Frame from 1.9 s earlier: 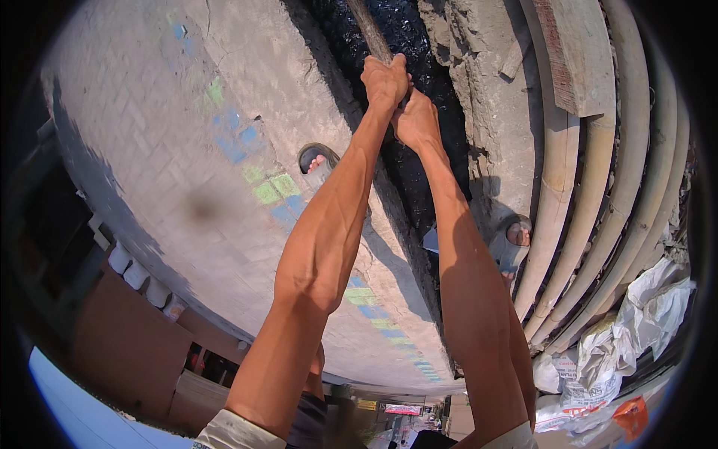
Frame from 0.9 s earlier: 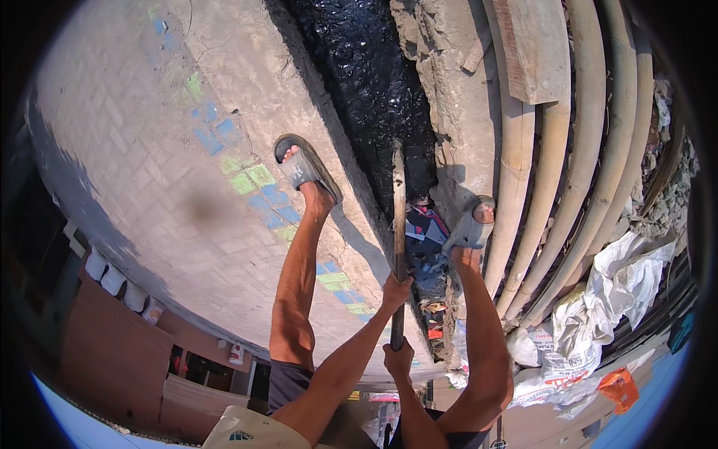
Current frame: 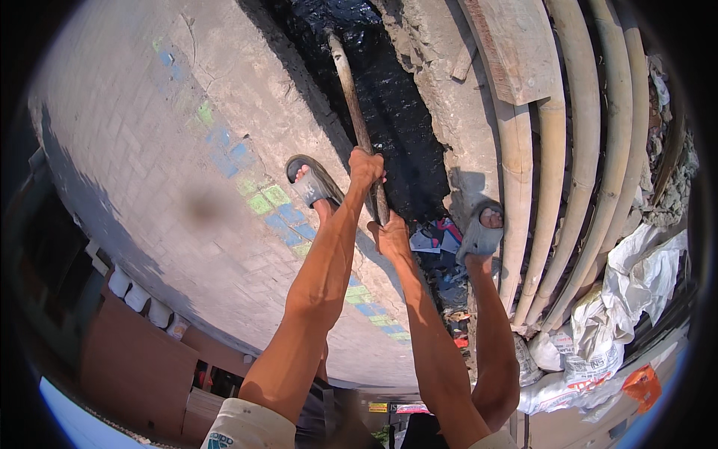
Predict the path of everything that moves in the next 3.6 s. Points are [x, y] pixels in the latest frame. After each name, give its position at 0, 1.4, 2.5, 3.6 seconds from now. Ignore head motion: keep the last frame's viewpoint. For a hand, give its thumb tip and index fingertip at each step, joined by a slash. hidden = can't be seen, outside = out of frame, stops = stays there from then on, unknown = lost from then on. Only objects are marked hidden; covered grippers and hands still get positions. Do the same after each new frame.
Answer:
long wooden-handled hoe: [357, 118] [395, 134] [355, 78] [418, 252]
left hand: [378, 154]/[372, 156] [414, 187]/[395, 183] [393, 122]/[380, 126] [433, 301]/[427, 307]
right hand: [369, 224]/[380, 219] [392, 234]/[404, 236] [382, 171]/[392, 173] [417, 358]/[423, 361]

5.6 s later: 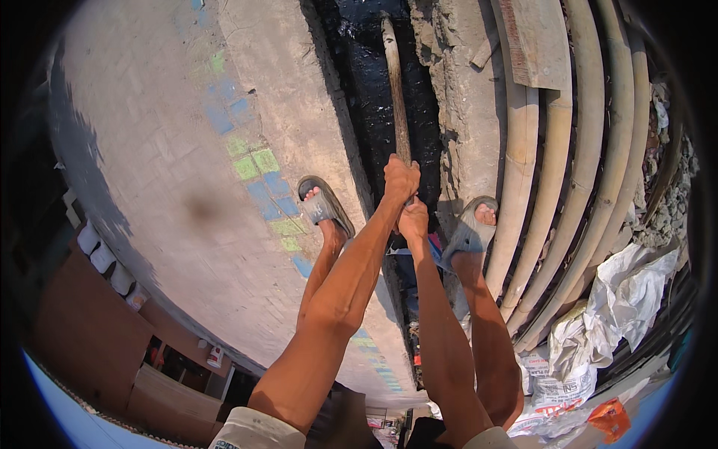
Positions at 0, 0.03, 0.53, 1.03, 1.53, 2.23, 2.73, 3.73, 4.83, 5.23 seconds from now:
long wooden-handled hoe: [399, 107] [396, 122] [419, 213] [383, 79] [382, 162] [381, 180] [398, 217] [404, 237] [417, 287] [404, 284]
left hand: [422, 168]/[407, 168] [423, 179]/[411, 181] [423, 270]/[415, 281] [401, 105]/[396, 118] [401, 216]/[398, 229] [228, 299]/[223, 294] [252, 361]/[250, 355] [267, 343]/[266, 337] [413, 299]/[410, 296] [411, 289]/[404, 290]
right hand: [403, 202]/[407, 201] [401, 215]/[406, 214] [386, 331]/[390, 331] [378, 149]/[386, 152] [379, 256]/[393, 244] [375, 217]/[379, 224] [384, 237]/[386, 236] [390, 260]/[394, 253] [408, 330]/[418, 323] [395, 332]/[401, 329]

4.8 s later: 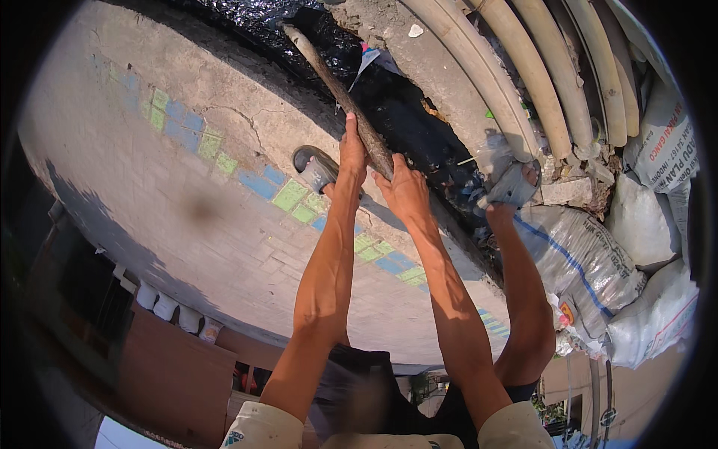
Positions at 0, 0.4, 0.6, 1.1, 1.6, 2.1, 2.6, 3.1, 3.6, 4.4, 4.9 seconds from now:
long wooden-handled hoe: [337, 90] [328, 105] [358, 135] [406, 210] [396, 173] [399, 167] [395, 165] [398, 169] [400, 171] [403, 172] [402, 177]
torn pink, blue and white plastic scrap: [374, 61] [374, 61] [374, 61] [374, 61] [374, 61] [384, 48] [361, 64] [356, 61] [333, 29] [352, 72] [328, 81]
left hand: [352, 115]/[363, 125] [355, 113]/[355, 126] [399, 168]/[395, 178] [429, 245]/[424, 255] [431, 243]/[422, 250] [436, 242]/[427, 248] [436, 242]/[426, 249] [436, 243]/[427, 249] [439, 244]/[426, 245] [444, 243]/[433, 245] [437, 241]/[426, 243]
right hand: [377, 173]/[396, 159] [361, 190]/[375, 182] [396, 249]/[407, 243] [434, 272]/[439, 268] [382, 68]/[409, 60] [381, 41]/[389, 53] [372, 58]/[366, 75] [361, 55]/[376, 60] [339, 44]/[323, 34] [358, 58]/[365, 54] [335, 69]/[343, 69]

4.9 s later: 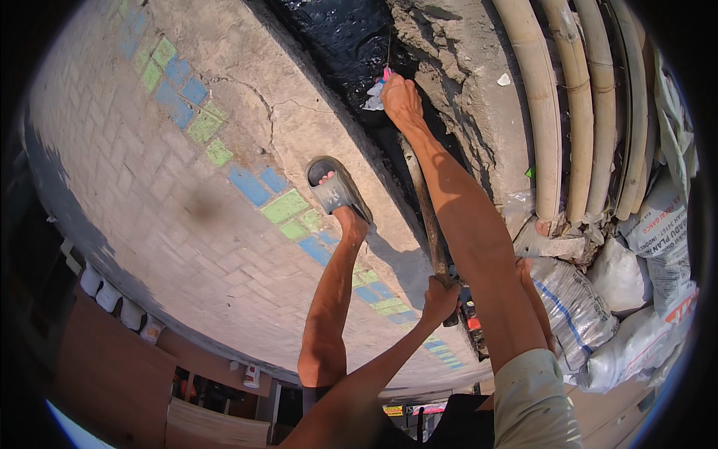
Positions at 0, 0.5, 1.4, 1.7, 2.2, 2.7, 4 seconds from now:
long wooden-handled hoe: [427, 213] [440, 271] [431, 225] [423, 221] [426, 208] [419, 201] [420, 225]
torn pink, blue and white plastic scrap: [379, 91] [378, 87] [422, 96] [423, 108] [386, 72] [331, 104] hidden
left hand: [458, 283]/[443, 283] [468, 289]/[448, 281] [458, 289]/[441, 278] [443, 280]/[432, 281] [462, 275]/[443, 278] [462, 286]/[447, 276] [421, 284]/[418, 288]
right hand: [389, 80]/[393, 83] [361, 91]/[364, 94] [423, 108]/[418, 113] [431, 124]/[426, 130] [392, 81]/[395, 81] [310, 135]/[313, 132] unknown

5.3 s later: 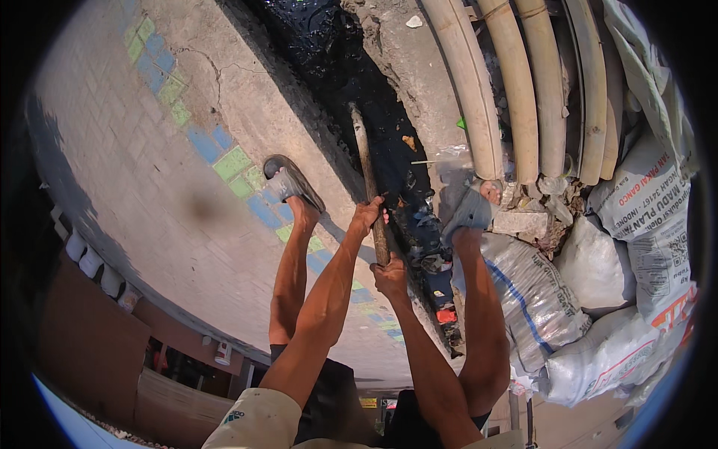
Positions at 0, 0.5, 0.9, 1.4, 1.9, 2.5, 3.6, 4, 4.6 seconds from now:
long wooden-handled hoe: [369, 180] [314, 106] [308, 66] [314, 100] [345, 179] [303, 59] [379, 210] [317, 116] [298, 75]
left hand: [378, 198]/[378, 207] [351, 145]/[346, 154] [329, 85]/[316, 93] [335, 113]/[325, 120] [368, 203]/[362, 210] [328, 66]/[324, 79] [397, 255]/[390, 260] [355, 167]/[349, 178] [311, 99]/[295, 104]
right hand: [368, 264]/[379, 259] [354, 220]/[364, 216] [315, 133]/[327, 138] [335, 199]/[345, 202] [367, 299]/[377, 300] [324, 134]/[334, 139] [375, 319]/[380, 324] [349, 240]/[356, 243] [294, 144]/[302, 153]

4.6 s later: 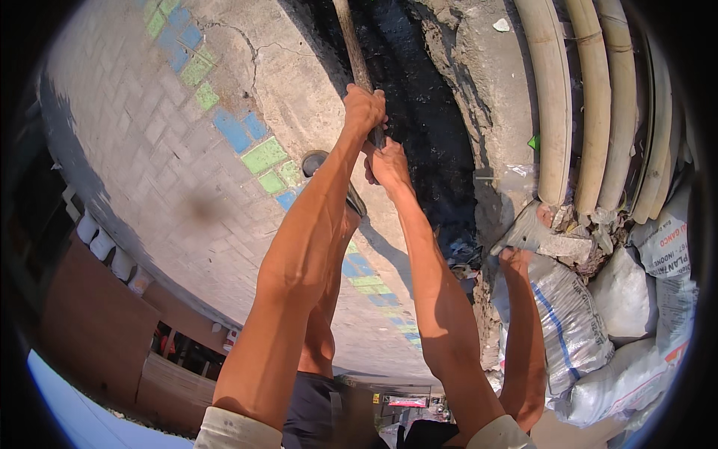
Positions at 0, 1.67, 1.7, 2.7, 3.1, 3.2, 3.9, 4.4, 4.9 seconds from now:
long wooden-handled hoe: [357, 58] [380, 221] [381, 220] [383, 261] [378, 274] [382, 281] [349, 256] [365, 275] [385, 284]
thin dark stick: hidden hidden hidden [426, 191] [450, 240] [471, 255] outside outside outside
left hand: [369, 89]/[348, 92] [404, 363]/[395, 356] [404, 363]/[395, 356] [387, 364]/[380, 351] [390, 356]/[383, 345] [386, 355]/[381, 347] [320, 282]/[314, 283] [359, 276]/[349, 281] [383, 279]/[378, 288]
right hand: [350, 141]/[359, 152] [380, 119]/[392, 107] [380, 120]/[392, 108] [430, 197]/[437, 190] [452, 243]/[462, 238] [467, 260]/[479, 256] outside outside outside

